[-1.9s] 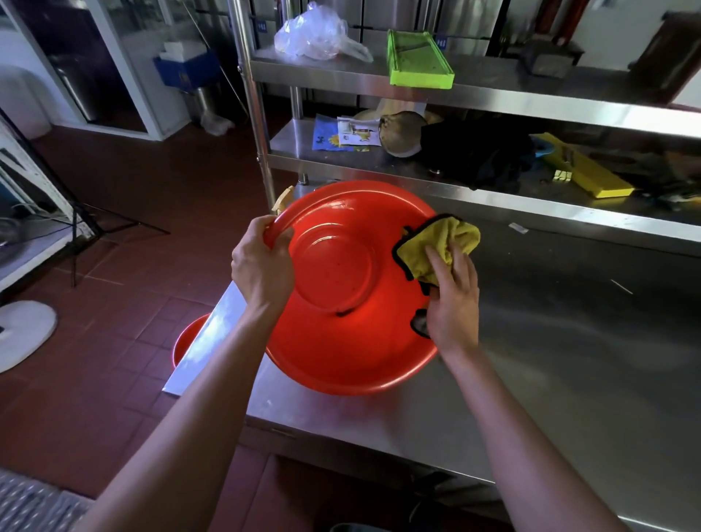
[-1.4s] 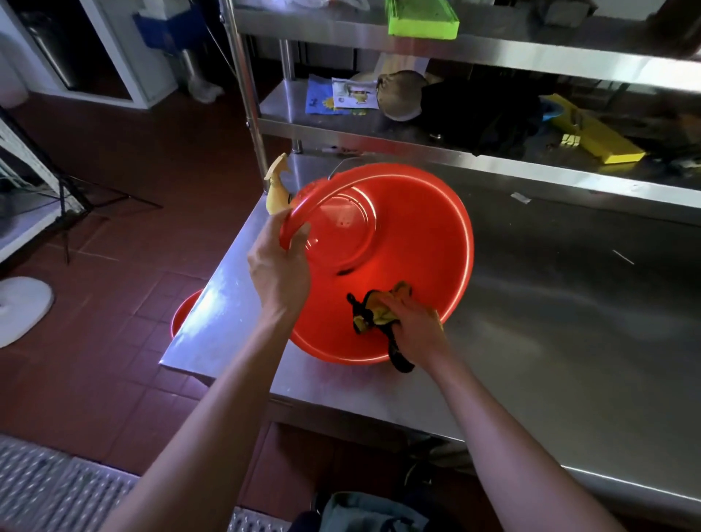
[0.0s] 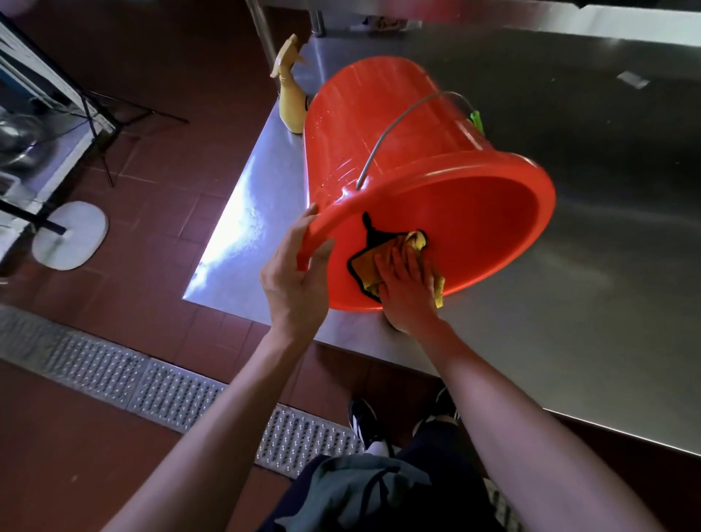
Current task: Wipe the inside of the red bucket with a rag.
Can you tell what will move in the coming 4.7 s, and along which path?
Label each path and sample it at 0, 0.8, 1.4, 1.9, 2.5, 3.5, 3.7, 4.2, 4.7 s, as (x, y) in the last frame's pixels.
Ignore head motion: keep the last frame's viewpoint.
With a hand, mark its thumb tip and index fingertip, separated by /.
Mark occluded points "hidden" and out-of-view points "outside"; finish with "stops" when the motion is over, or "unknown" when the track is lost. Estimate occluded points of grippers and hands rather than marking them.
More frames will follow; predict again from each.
red plastic bucket: (414, 184) (408, 181) (412, 187) (420, 184) (424, 197) (400, 163) (400, 144) (394, 119) (436, 120)
yellow rag with black trim: (390, 263) (317, 284) (387, 264) (369, 259) (325, 226) (371, 269) (367, 264) (380, 246) (395, 242)
left hand: (325, 239)/(314, 219) (305, 248)/(296, 229) (314, 249)/(304, 236) (327, 247)/(318, 237) (312, 237)/(311, 233) (285, 139)/(285, 145) (288, 111)/(292, 119) (277, 86)/(272, 82) (344, 186)/(347, 179)
right hand: (383, 285)/(382, 259) (306, 236)/(299, 232) (377, 287)/(375, 258) (360, 272)/(360, 241) (317, 173)/(318, 202) (360, 292)/(353, 261) (367, 302)/(361, 262) (383, 287)/(371, 247) (387, 271)/(381, 224)

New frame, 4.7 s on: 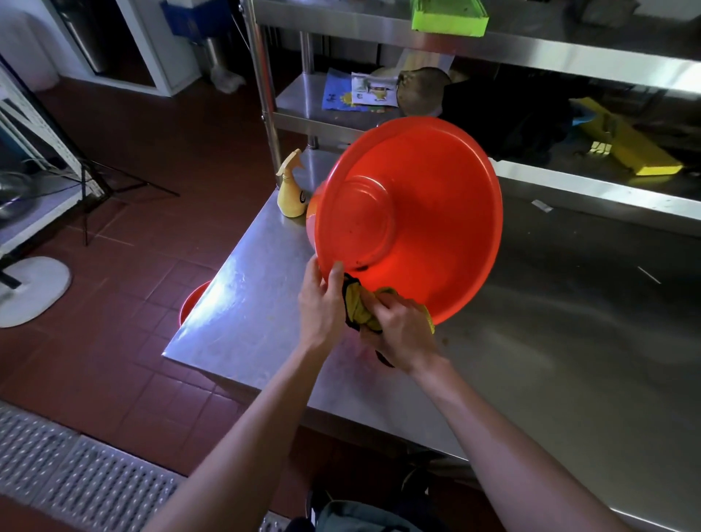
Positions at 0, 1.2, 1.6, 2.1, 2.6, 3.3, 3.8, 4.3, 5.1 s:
red plastic bucket: (405, 223) (463, 242) (472, 242) (469, 243) (480, 248) (486, 245) (470, 229) (466, 223) (470, 240)
yellow rag with black trim: (372, 308) (435, 292) (419, 297) (391, 309) (428, 310) (418, 317) (420, 314) (430, 310) (426, 322)
left hand: (338, 262)/(339, 257) (384, 268)/(386, 274) (390, 268)/(395, 282) (389, 268)/(394, 278) (407, 263)/(408, 273) (409, 236)/(407, 251) (391, 225)/(390, 240) (409, 250)/(407, 253) (393, 274)/(394, 288)
right hand: (365, 333)/(362, 293) (429, 300)/(426, 292) (406, 314)/(398, 301) (376, 288)/(369, 296) (423, 330)/(414, 314) (418, 327)/(401, 313) (413, 340)/(404, 309) (419, 330)/(407, 296) (412, 318)/(417, 323)

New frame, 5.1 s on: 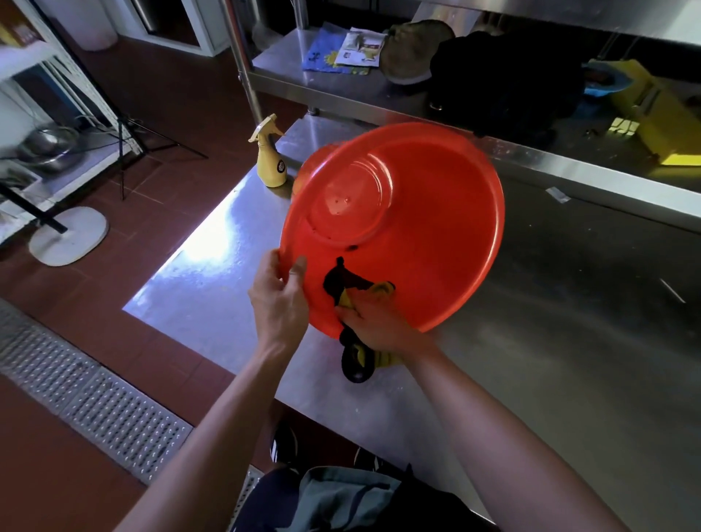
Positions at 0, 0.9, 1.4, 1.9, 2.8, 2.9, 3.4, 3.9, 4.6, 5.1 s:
red plastic bucket: (392, 228) (412, 242) (407, 243) (403, 232) (390, 216) (397, 222) (404, 240) (419, 249) (433, 258) (418, 241)
yellow rag with black trim: (357, 313) (390, 302) (333, 319) (372, 315) (355, 316) (353, 320) (371, 327) (440, 294) (371, 325) (355, 324)
left hand: (298, 257)/(296, 273) (328, 266)/(325, 273) (317, 258)/(316, 267) (310, 243)/(310, 256) (305, 245)/(308, 253) (310, 247)/(313, 258) (315, 254)/(314, 269) (339, 256)/(331, 263) (347, 247)/(340, 249) (328, 215)/(321, 230)
right hand: (339, 306)/(350, 312) (364, 314)/(369, 296) (320, 300)/(322, 310) (360, 353)/(354, 313) (333, 333)/(331, 299) (335, 320)/(340, 310) (354, 320)/(362, 296) (421, 306)/(417, 277) (339, 315)/(344, 293) (328, 352)/(336, 295)

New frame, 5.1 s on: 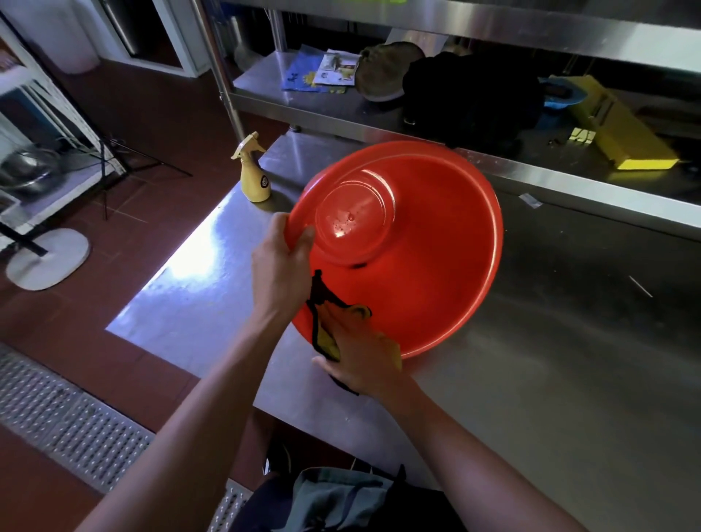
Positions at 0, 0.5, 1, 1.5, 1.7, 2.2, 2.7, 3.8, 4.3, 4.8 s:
red plastic bucket: (394, 247) (391, 239) (397, 240) (392, 243) (392, 252) (397, 261) (399, 266) (393, 246) (394, 242) (401, 253)
yellow rag with black trim: (340, 331) (336, 322) (336, 321) (330, 324) (333, 336) (391, 327) (384, 319) (335, 327) (340, 324) (355, 344)
left hand: (307, 225)/(301, 240) (303, 253)/(286, 228) (309, 260)/(305, 262) (298, 246)/(299, 260) (297, 249)/(297, 261) (305, 254)/(304, 266) (306, 253)/(304, 264) (299, 214)/(295, 213) (306, 266)/(274, 231) (298, 254)/(286, 219)
right hand: (313, 360)/(320, 303) (322, 343)/(314, 301) (323, 339)/(310, 289) (300, 335)/(310, 306) (314, 324)/(316, 307) (371, 315)/(378, 305) (362, 322)/(365, 314) (326, 362)/(320, 314) (332, 351)/(314, 300) (341, 327)/(339, 310)

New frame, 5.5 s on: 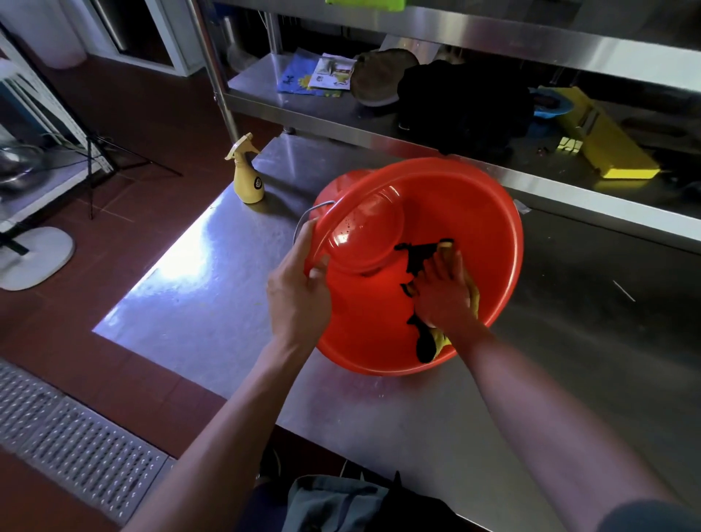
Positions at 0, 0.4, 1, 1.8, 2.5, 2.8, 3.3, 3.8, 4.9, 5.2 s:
red plastic bucket: (411, 263) (414, 257) (419, 266) (415, 250) (412, 256) (397, 258) (401, 265) (416, 267) (399, 270) (402, 275)
yellow rag with black trim: (434, 294) (447, 279) (365, 335) (354, 328) (339, 344) (342, 346) (402, 329) (441, 296) (360, 361) (372, 335)
left hand: (312, 262)/(308, 218) (316, 250)/(311, 212) (318, 251)/(315, 214) (323, 229)/(305, 205) (312, 256)/(313, 244) (301, 258)/(301, 243) (312, 258)/(304, 235) (320, 259)/(310, 235) (287, 239)/(288, 217) (288, 236)/(296, 214)
right hand: (414, 288)/(420, 271) (431, 275)/(432, 247) (339, 316)/(347, 311) (341, 372)/(340, 318) (329, 308)/(331, 304) (321, 318)/(321, 323) (376, 321)/(392, 294) (415, 291)/(426, 264) (344, 341)/(324, 322) (367, 306)/(351, 306)

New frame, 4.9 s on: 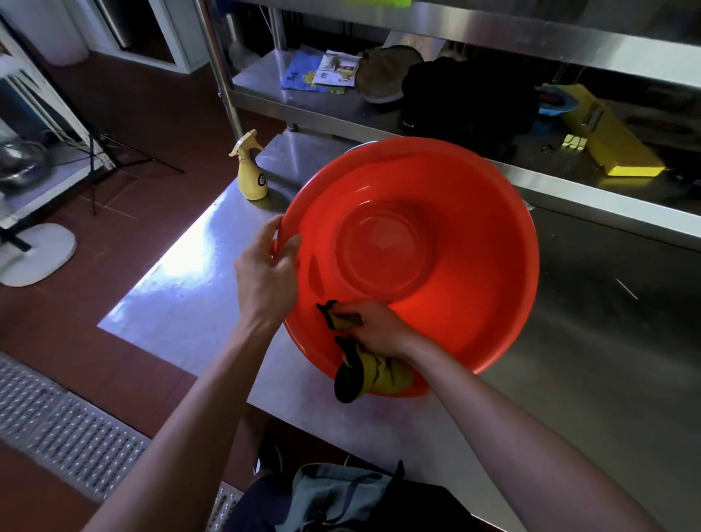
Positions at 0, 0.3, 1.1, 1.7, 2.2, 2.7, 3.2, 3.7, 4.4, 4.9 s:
red plastic bucket: (405, 265) (409, 270) (410, 252) (414, 258) (430, 264) (414, 246) (405, 247) (406, 249) (416, 259) (428, 264)
yellow rag with black trim: (365, 356) (377, 330) (363, 275) (364, 275) (365, 275) (348, 278) (354, 260) (381, 273) (343, 265) (363, 252)
left hand: (295, 234)/(296, 212) (295, 231)/(304, 208) (305, 224)/(296, 197) (327, 349)/(316, 311) (344, 349)/(315, 319) (348, 345)/(314, 320) (346, 353)/(311, 330) (347, 355)/(313, 331) (356, 371)/(322, 350) (358, 370)/(326, 350)
right hand: (350, 336)/(330, 318) (372, 302)/(356, 302) (377, 300)/(366, 282) (382, 303)/(367, 278) (386, 304)/(375, 287) (364, 301)/(341, 291) (344, 272)/(346, 238) (370, 276)/(386, 243) (346, 305)/(330, 262) (347, 273)/(353, 232)

